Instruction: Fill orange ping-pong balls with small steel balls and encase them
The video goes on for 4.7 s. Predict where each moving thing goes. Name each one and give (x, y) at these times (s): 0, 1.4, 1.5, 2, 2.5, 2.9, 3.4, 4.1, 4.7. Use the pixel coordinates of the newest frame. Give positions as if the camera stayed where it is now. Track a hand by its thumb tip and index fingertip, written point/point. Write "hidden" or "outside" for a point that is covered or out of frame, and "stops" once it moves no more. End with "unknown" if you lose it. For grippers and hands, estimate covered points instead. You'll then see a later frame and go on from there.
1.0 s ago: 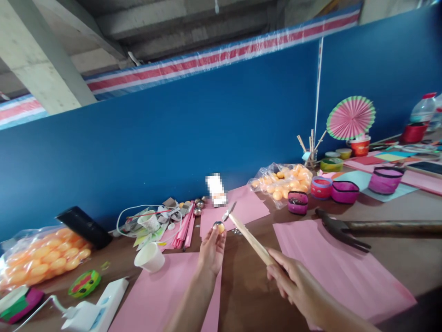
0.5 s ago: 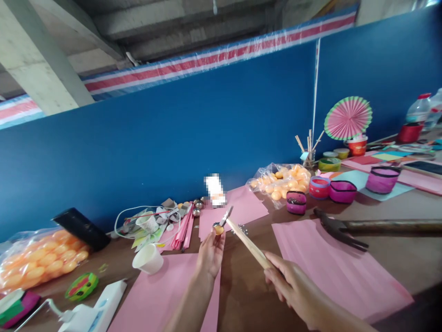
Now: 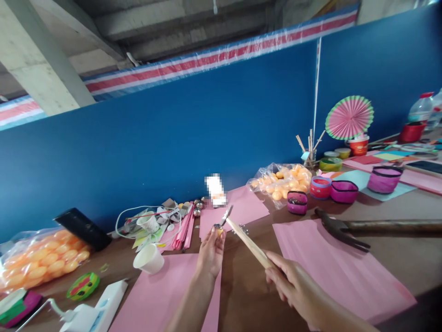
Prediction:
left hand: (216, 229)/(216, 227) (216, 229)/(217, 226) (217, 230)/(217, 227) (214, 229)/(217, 228) (218, 229)/(217, 227) (218, 228)/(217, 223) (217, 228)/(219, 226) (223, 233)/(217, 222) (227, 236)/(218, 225)
right hand: (267, 269)/(261, 269) (269, 269)/(264, 273) (268, 269)/(264, 272) (270, 267)/(264, 261) (269, 268)/(262, 263) (271, 265)/(265, 266) (271, 266)/(264, 257) (273, 267)/(265, 253) (272, 271)/(266, 271)

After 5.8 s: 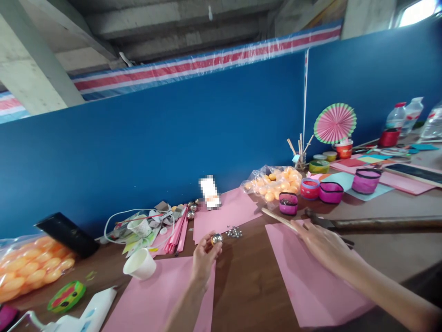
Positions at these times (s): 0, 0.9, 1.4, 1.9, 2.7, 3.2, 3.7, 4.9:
orange ping-pong ball with shiny metal casing: (216, 240) (221, 216) (224, 210) (223, 213) (222, 212) (223, 214) (222, 217) (225, 217)
left hand: (221, 242)/(214, 233) (226, 217)/(220, 209) (225, 215)/(224, 208) (217, 212)/(215, 207) (225, 214)/(223, 205) (225, 213)/(224, 208) (226, 214)/(226, 210) (231, 217)/(228, 216)
right hand: (309, 232)/(293, 224) (234, 214)/(232, 208) (226, 212)/(223, 206) (225, 216)/(224, 207) (227, 215)/(222, 205) (227, 216)/(222, 209) (227, 219)/(221, 211) (232, 223)/(224, 212)

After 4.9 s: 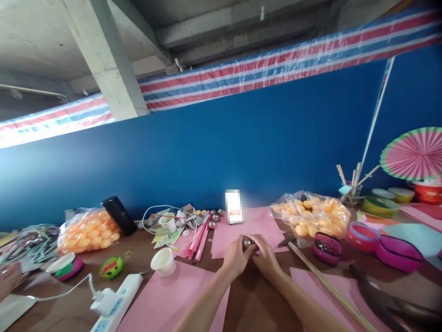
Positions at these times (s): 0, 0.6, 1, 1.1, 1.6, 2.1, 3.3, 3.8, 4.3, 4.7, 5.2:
small hammer with light wooden handle: (326, 283) (326, 283) (326, 283) (326, 283) (326, 283) (326, 283) (305, 269) (271, 277) (271, 277) stops
orange ping-pong ball with shiny metal casing: (247, 243) (249, 239) (247, 238) (247, 238) (245, 238) (244, 239) (229, 244) (233, 244) (235, 244) (236, 245) (237, 247)
left hand: (253, 245)/(249, 242) (253, 239)/(253, 237) (248, 238)/(252, 235) (249, 238)/(252, 233) (245, 238)/(245, 232) (242, 238)/(244, 233) (229, 246)/(228, 239) (233, 247)/(233, 238) (233, 248)/(233, 237) (234, 250)/(233, 236) (237, 251)/(236, 237)
right hand: (253, 251)/(246, 236) (254, 245)/(248, 235) (251, 245)/(247, 232) (251, 244)/(247, 232) (249, 243)/(246, 233) (248, 240)/(245, 235) (306, 273)/(294, 257) (270, 278)/(259, 263) (270, 274)/(258, 261) (270, 270)/(261, 257) (271, 270)/(261, 259)

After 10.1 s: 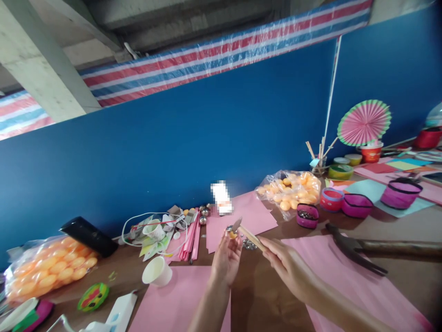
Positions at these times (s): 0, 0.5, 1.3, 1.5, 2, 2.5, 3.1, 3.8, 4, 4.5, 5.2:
small hammer with light wooden handle: (268, 251) (269, 251) (319, 245) (316, 247) (319, 250) stops
orange ping-pong ball with shiny metal casing: (231, 232) (233, 235) (221, 248) (220, 249) (222, 258) (218, 269) (219, 269) (220, 268) (220, 268) (223, 264) (229, 254)
left hand: (227, 234)/(229, 232) (228, 236)/(231, 236) (217, 252)/(221, 249) (216, 251)/(220, 250) (218, 260)/(223, 257) (214, 272)/(219, 266) (216, 272)/(220, 269) (217, 271)/(222, 268) (216, 272)/(221, 269) (219, 267)/(224, 265) (226, 257)/(222, 246)
right hand: (267, 251)/(255, 237) (268, 248)/(257, 239) (313, 238)/(295, 229) (312, 239)/(295, 230) (253, 236)/(250, 238) (241, 235)/(244, 236) (236, 240)/(234, 242) (247, 231)/(245, 233) (248, 236)/(245, 238) (245, 243)/(242, 246) (237, 258)/(236, 258)

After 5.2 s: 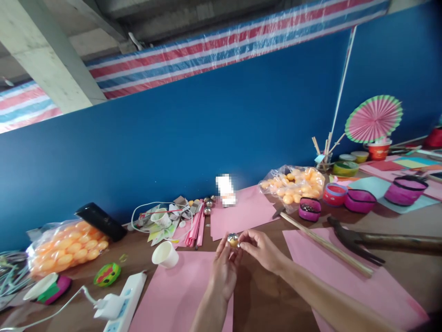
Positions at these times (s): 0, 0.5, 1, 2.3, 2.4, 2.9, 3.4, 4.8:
orange ping-pong ball with shiny metal casing: (233, 241) (235, 238) (247, 221) (234, 240) (235, 239) (235, 236) (235, 237) (239, 239)
left hand: (230, 243)/(227, 234) (232, 238)/(231, 234) (244, 220)/(243, 218) (232, 243)/(227, 232) (233, 242)/(228, 231) (234, 242)/(228, 229) (235, 243)/(229, 230) (239, 246)/(234, 232)
right hand: (241, 244)/(240, 244) (247, 237)/(246, 239) (262, 229)/(263, 232) (241, 239)/(242, 240) (242, 238)/(243, 241) (243, 235)/(243, 241) (243, 237)/(243, 243) (245, 241)/(242, 234)

